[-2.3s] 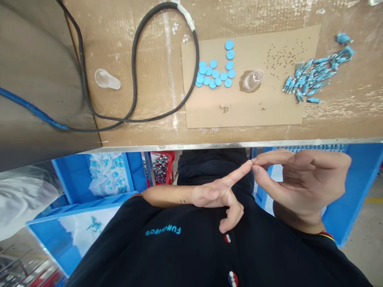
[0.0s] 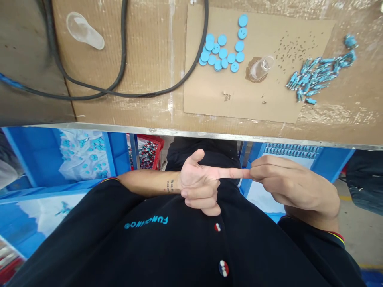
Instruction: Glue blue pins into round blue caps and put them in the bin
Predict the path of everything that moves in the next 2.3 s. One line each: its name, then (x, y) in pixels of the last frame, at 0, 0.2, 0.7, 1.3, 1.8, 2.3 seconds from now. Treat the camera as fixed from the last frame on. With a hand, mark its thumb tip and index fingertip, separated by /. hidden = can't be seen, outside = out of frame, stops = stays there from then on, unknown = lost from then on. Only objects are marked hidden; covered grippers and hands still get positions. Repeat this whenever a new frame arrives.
left hand: (200, 145)/(256, 178) (196, 143)/(254, 176) (197, 145)/(251, 179) (180, 174)/(244, 154) (204, 185)/(235, 151) (201, 186)/(238, 154)
right hand: (261, 179)/(266, 197) (261, 173)/(276, 197) (259, 179)/(263, 197) (234, 159)/(267, 177) (241, 154)/(275, 180) (241, 155)/(286, 180)

